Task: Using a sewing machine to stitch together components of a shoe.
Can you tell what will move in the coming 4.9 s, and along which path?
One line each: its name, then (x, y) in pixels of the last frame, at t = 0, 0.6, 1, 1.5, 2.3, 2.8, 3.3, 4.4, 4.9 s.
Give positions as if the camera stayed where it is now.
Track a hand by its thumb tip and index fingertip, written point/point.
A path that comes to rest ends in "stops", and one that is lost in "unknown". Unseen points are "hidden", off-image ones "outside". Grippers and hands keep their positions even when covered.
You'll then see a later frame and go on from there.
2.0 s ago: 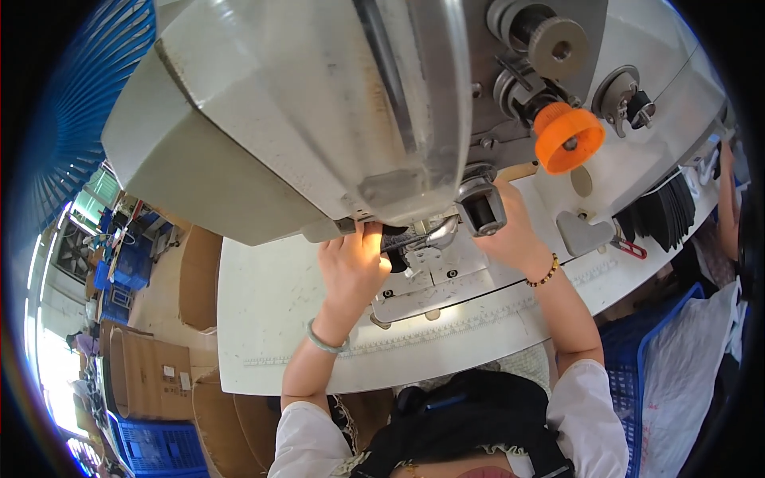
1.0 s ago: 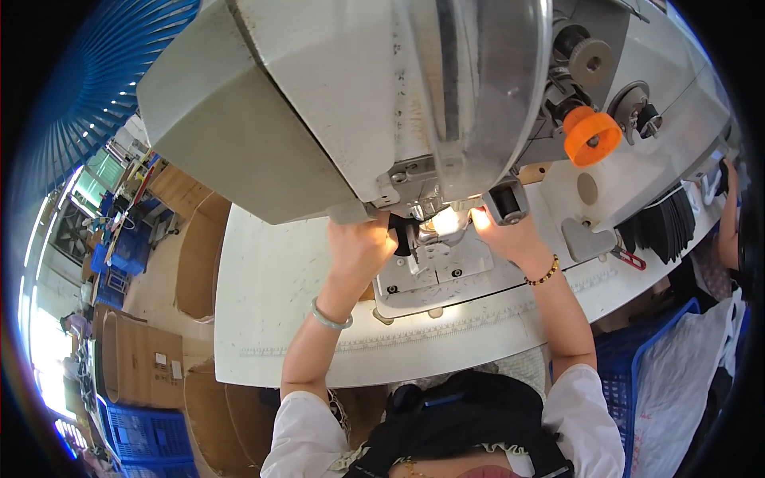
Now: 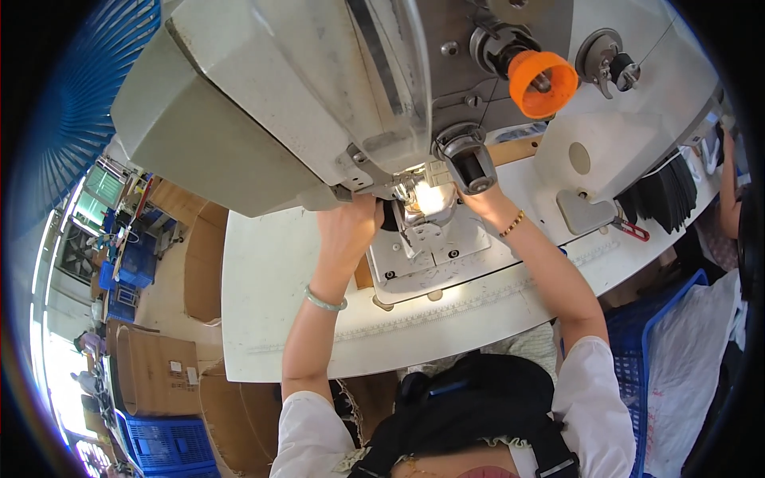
black and gray shoe upper: (387, 216) (380, 206) (381, 202) (389, 209) (410, 218) (416, 225) (419, 233) stops
left hand: (369, 202)/(366, 186) (355, 189)/(357, 173) (372, 188)/(372, 174) (373, 211)/(378, 194) (379, 224)/(388, 204) (390, 231)/(392, 214) (387, 242)/(395, 216) (386, 238)/(396, 219) (385, 235)/(396, 218)
right hand: (444, 168)/(441, 143) (432, 145)/(438, 137) (447, 169)/(451, 164) (456, 191)/(444, 174) (468, 201)/(449, 185) (466, 207)/(453, 196) (465, 213)/(455, 200) (470, 206)/(463, 199) (467, 207)/(463, 198)

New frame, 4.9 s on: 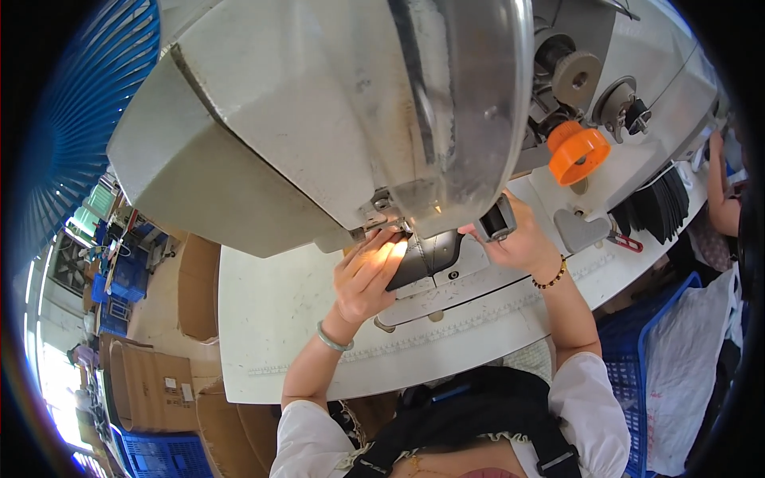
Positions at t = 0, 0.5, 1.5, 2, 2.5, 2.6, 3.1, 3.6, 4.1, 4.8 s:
black and gray shoe upper: (424, 258) (423, 256) (424, 254) (418, 258) (421, 254) (421, 255) (419, 258) (421, 248) (415, 251) (411, 245)
left hand: (388, 261)/(400, 245) (387, 260)/(400, 243) (384, 262)/(396, 246) (382, 268)/(390, 250) (382, 265)/(392, 248) (381, 265)/(393, 248) (380, 268)/(390, 254) (384, 259)/(393, 243) (386, 250)/(393, 247) (385, 245)/(398, 238)
right hand: (470, 233)/(467, 225) (470, 232)/(467, 224) (466, 229)/(466, 223) (468, 222)/(467, 214) (471, 221)/(456, 217) (470, 222)/(456, 220) (471, 222)/(457, 218) (471, 219)/(456, 215) (471, 217)/(458, 212) (469, 223)/(463, 216)

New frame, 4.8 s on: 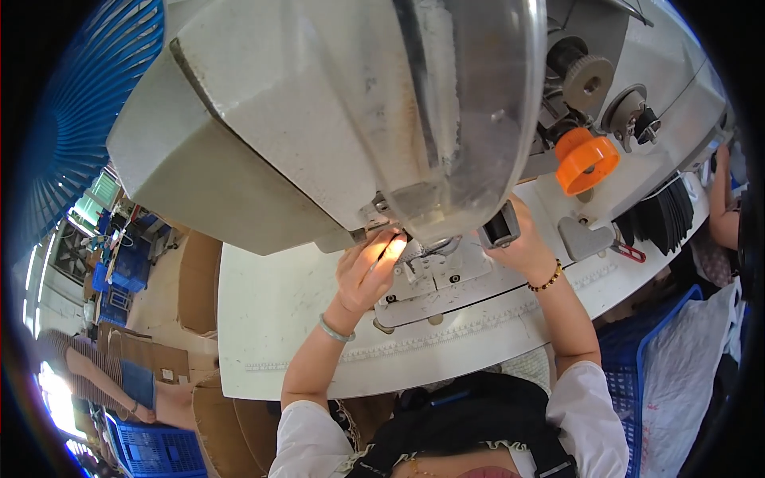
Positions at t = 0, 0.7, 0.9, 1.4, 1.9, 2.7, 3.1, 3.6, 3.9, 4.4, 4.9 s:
black and gray shoe upper: (412, 247) (399, 250) (397, 249) (383, 246) (379, 245) (384, 238) (383, 237) (390, 235) (391, 235) (387, 233) (361, 251)
left hand: (387, 247)/(400, 240) (383, 249)/(389, 245) (384, 248)/(391, 244) (382, 249)/(390, 243) (379, 244)/(389, 239) (382, 242)/(394, 234) (382, 241)/(391, 235) (382, 231)/(384, 231) (381, 231)/(385, 231) (383, 230)/(386, 230) (332, 260)/(327, 252)
right hand: (472, 227)/(466, 220) (468, 222)/(460, 211) (467, 221)/(459, 211) (467, 218)/(458, 210) (468, 216)/(455, 207) (464, 217)/(461, 208) (464, 222)/(463, 212) (466, 221)/(471, 214) (463, 221)/(469, 215) (464, 219)/(468, 212) (462, 248)/(466, 231)

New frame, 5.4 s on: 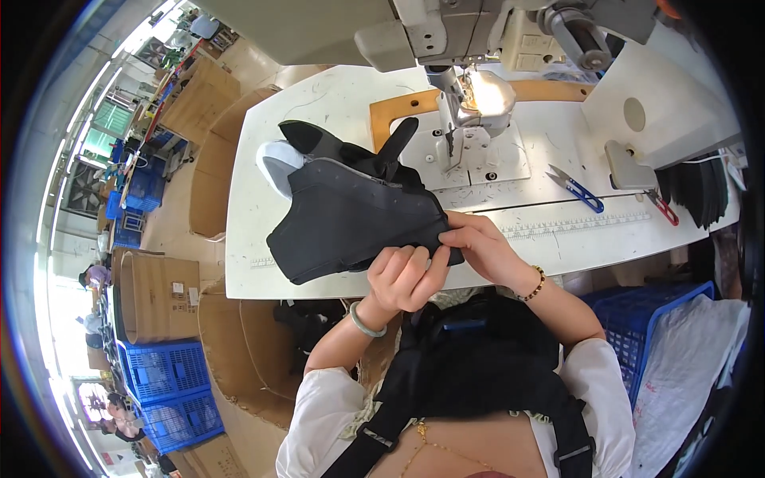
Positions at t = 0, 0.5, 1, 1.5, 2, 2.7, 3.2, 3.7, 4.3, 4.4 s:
black and gray shoe upper: (356, 210) (356, 211) (323, 194) (445, 290) (453, 281) (451, 284) (451, 283) (445, 267) (441, 261) (438, 252)
blue thread snips: (577, 190) (577, 190) (571, 186) (574, 208) (484, 184) (493, 187) (527, 175) (476, 186) (421, 192) (428, 194)
left hand: (432, 254)/(443, 248) (433, 253)/(440, 246) (294, 208)/(284, 193) (395, 181)/(402, 177) (413, 176)/(419, 174) (407, 173)/(410, 186) (408, 171)/(411, 188) (396, 253)/(374, 224) (396, 245)/(377, 229) (393, 227)/(386, 216)
right hand: (446, 237)/(423, 228) (446, 235)/(419, 224) (580, 200)/(585, 184) (567, 205)/(558, 175) (486, 197)/(476, 151) (487, 203)/(483, 158) (485, 180)/(496, 156) (460, 204)/(488, 192) (435, 219)/(446, 192) (437, 226)/(446, 190)

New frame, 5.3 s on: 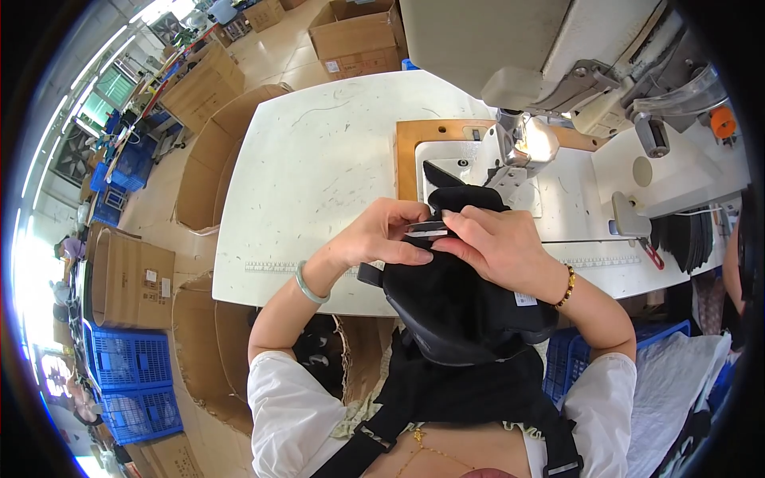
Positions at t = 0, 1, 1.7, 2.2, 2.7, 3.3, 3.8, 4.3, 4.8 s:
black and gray shoe upper: (460, 284) (449, 287) (451, 278) (213, 126) hidden hidden hidden hidden hidden
blue thread snips: (432, 229) (420, 223) (455, 215) (589, 222) hidden hidden hidden hidden (580, 231)
black and gray shoe upper: hidden hidden hidden hidden hidden (322, 370) (319, 371) (238, 368) (252, 297)
left hand: (424, 258)/(426, 241) (412, 251)/(419, 236) (407, 244)/(405, 234) (186, 207)/(195, 207) (270, 397)/(272, 396) (335, 369)/(325, 361) (324, 368)/(322, 368) (218, 373)/(218, 369) (187, 282)/(192, 262)
right hand: (446, 249)/(453, 218) (434, 242)/(438, 212) (462, 229)/(467, 202) (586, 224)/(593, 206) (560, 184)/(571, 162) (579, 137)/(570, 135) (585, 141)/(581, 125) (554, 160)/(552, 145) (526, 225)/(535, 195)

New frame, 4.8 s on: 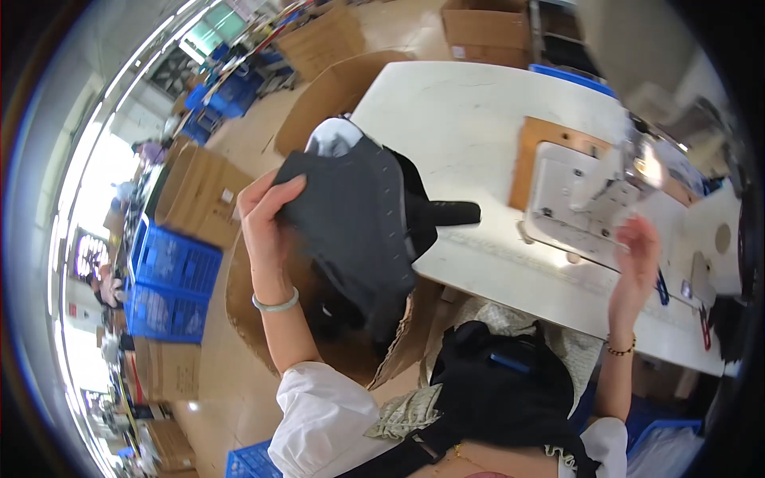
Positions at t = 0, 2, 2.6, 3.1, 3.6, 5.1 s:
black and gray shoe upper: (356, 221) (495, 162) (489, 195) (502, 223) (488, 157) (594, 156)
left hand: (291, 186)/(301, 170) (473, 149)/(465, 101) (453, 135)/(453, 100) (505, 156)/(495, 138) (483, 94)/(465, 84) (572, 124)/(576, 119)
right hand: (621, 249)/(635, 222) (524, 137)/(529, 116) (537, 151)/(544, 157) (545, 177)/(544, 177) (678, 189)/(666, 197) (654, 168)/(652, 142)

